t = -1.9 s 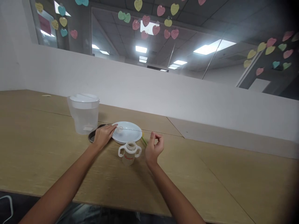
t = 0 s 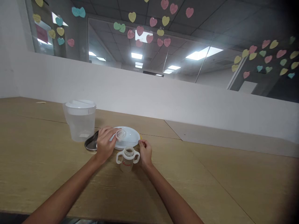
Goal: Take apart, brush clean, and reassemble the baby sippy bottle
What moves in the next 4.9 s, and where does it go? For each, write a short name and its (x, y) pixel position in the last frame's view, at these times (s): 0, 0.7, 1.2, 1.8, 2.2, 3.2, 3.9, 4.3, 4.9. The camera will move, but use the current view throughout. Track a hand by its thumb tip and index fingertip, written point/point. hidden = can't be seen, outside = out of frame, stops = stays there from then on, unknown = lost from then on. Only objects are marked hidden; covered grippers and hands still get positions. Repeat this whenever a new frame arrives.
white screw collar with nipple: (97, 144) (97, 144) (97, 144) (97, 144) (97, 144) (100, 139) (127, 144) (131, 149) (130, 142)
clear straw insert with disc: (120, 134) (124, 143) (126, 144) (133, 147) (128, 150) stops
left hand: (117, 133)/(120, 132) (124, 140)/(127, 139) (127, 142)/(129, 141) (132, 147)/(135, 150) (117, 136)/(122, 135) (104, 137)/(99, 139) (124, 148)/(123, 147) (123, 147)/(123, 147) (121, 140)/(115, 137)
right hand: (140, 140)/(138, 142) (139, 141)/(138, 143) (139, 141)/(137, 143) (138, 141)/(137, 143) (139, 141)/(138, 143) (140, 140)/(139, 142) (133, 155)/(134, 145) (129, 158)/(133, 146) (126, 148)/(129, 137)

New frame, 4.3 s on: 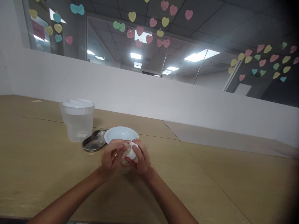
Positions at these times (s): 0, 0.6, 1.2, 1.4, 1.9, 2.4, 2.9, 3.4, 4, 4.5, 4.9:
clear sippy bottle with white handles: (125, 165) (125, 165) (125, 165) (126, 158) (125, 159) (125, 159) (124, 159) (123, 156) (123, 157) (129, 155) (126, 157)
white screw collar with nipple: (131, 151) (130, 143) (133, 142) (136, 143) (130, 146) (128, 148) (127, 147) (126, 146) (126, 146) stops
left hand: (123, 148)/(122, 147) (120, 140)/(114, 138) (128, 153)/(125, 129) (130, 158)/(129, 134) (127, 156)/(130, 135) (125, 157)/(127, 141) (128, 153)/(126, 144) (126, 155)/(127, 142) (126, 155)/(128, 141) (125, 153)/(128, 141) (128, 154)/(128, 144)
right hand: (129, 159)/(133, 147) (125, 148)/(128, 137) (132, 145)/(134, 136) (136, 147)/(140, 138) (131, 151)/(132, 143) (128, 152)/(131, 145) (132, 150)/(131, 148) (126, 158)/(124, 155) (128, 157)/(124, 155) (121, 165)/(116, 163) (133, 153)/(133, 143)

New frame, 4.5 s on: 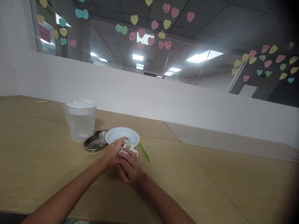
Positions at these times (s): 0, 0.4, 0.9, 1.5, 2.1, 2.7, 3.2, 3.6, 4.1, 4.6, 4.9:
clear dome cap: (102, 136) (102, 136) (102, 136) (102, 136) (102, 136) (102, 136) (102, 134) (99, 126) (133, 145) stops
left hand: (126, 153)/(129, 141) (129, 155)/(129, 144) (128, 157)/(130, 140) (129, 158)/(131, 141) (130, 158)/(131, 141) (122, 143)/(122, 133) (103, 138)/(106, 133) (101, 128)/(100, 124) (129, 150)/(131, 141) (129, 151)/(130, 138) (129, 150)/(131, 137)
right hand: (122, 165)/(116, 163) (133, 153)/(133, 144) (130, 152)/(133, 141) (128, 150)/(132, 141) (128, 150)/(130, 141) (132, 147)/(133, 140) (132, 147)/(133, 141) (132, 147)/(132, 141) (130, 152)/(138, 138) (130, 154)/(137, 139) (131, 151)/(137, 138)

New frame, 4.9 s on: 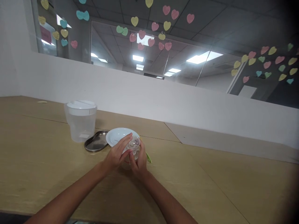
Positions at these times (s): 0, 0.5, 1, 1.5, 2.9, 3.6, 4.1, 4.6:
clear dome cap: (134, 146) (133, 144) (132, 146) (132, 145) (130, 143) (132, 142) (144, 137) (135, 140)
left hand: (129, 151)/(132, 138) (127, 148)/(130, 136) (128, 149)/(131, 138) (127, 150)/(131, 139) (127, 157)/(127, 134) (127, 157)/(127, 133) (127, 158)/(128, 136) (129, 157)/(129, 138)
right hand: (131, 152)/(137, 139) (132, 151)/(137, 138) (131, 150)/(134, 144) (129, 151)/(134, 145) (130, 149)/(131, 142) (132, 146)/(132, 139) (142, 139)/(148, 132) (135, 141)/(136, 136)

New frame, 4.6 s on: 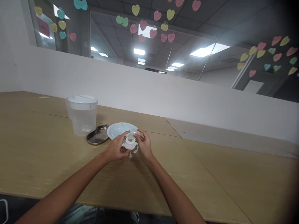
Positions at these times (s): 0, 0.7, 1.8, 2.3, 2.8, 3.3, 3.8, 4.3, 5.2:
clear dome cap: (135, 134) hidden (126, 133) (126, 133) (126, 133) (126, 133) (126, 133) (126, 133) hidden
thin wire straw brush: (124, 128) (124, 128) (122, 129) (122, 128) (122, 127) (123, 127) (117, 134) stops
left hand: (130, 150)/(130, 132) (130, 150)/(131, 133) (126, 140)/(122, 144) (128, 141)/(122, 146) (130, 138)/(124, 142) (128, 131)/(119, 138) (121, 127)/(116, 134) (117, 128)/(111, 134) (130, 150)/(131, 130)
right hand: (135, 135)/(137, 130) (135, 136)/(133, 137) (136, 135)/(133, 136) (136, 135)/(133, 136) (136, 135)/(133, 136) (136, 135)/(133, 136) (136, 135)/(133, 136) (137, 135)/(133, 136) (128, 144)/(131, 138)

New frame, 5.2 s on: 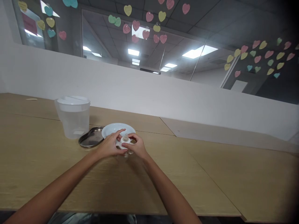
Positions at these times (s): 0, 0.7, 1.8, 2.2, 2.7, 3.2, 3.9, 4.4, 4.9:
white screw collar with nipple: (126, 141) (125, 140) (140, 133) (138, 132) (134, 133) (134, 133) (135, 133) (137, 133) (137, 132)
left hand: (124, 150)/(125, 130) (124, 152)/(125, 129) (125, 151)/(126, 130) (125, 151)/(126, 131) (126, 152)/(127, 130) (126, 151)/(127, 130) (126, 151)/(127, 132) (126, 151)/(127, 133) (128, 150)/(129, 140)
right hand: (122, 144)/(125, 138) (129, 139)/(129, 135) (135, 135)/(144, 131) (134, 133)/(142, 130) (130, 135)/(136, 131) (131, 135)/(135, 129) (133, 135)/(134, 134) (136, 133)/(137, 134) (136, 132)/(137, 130)

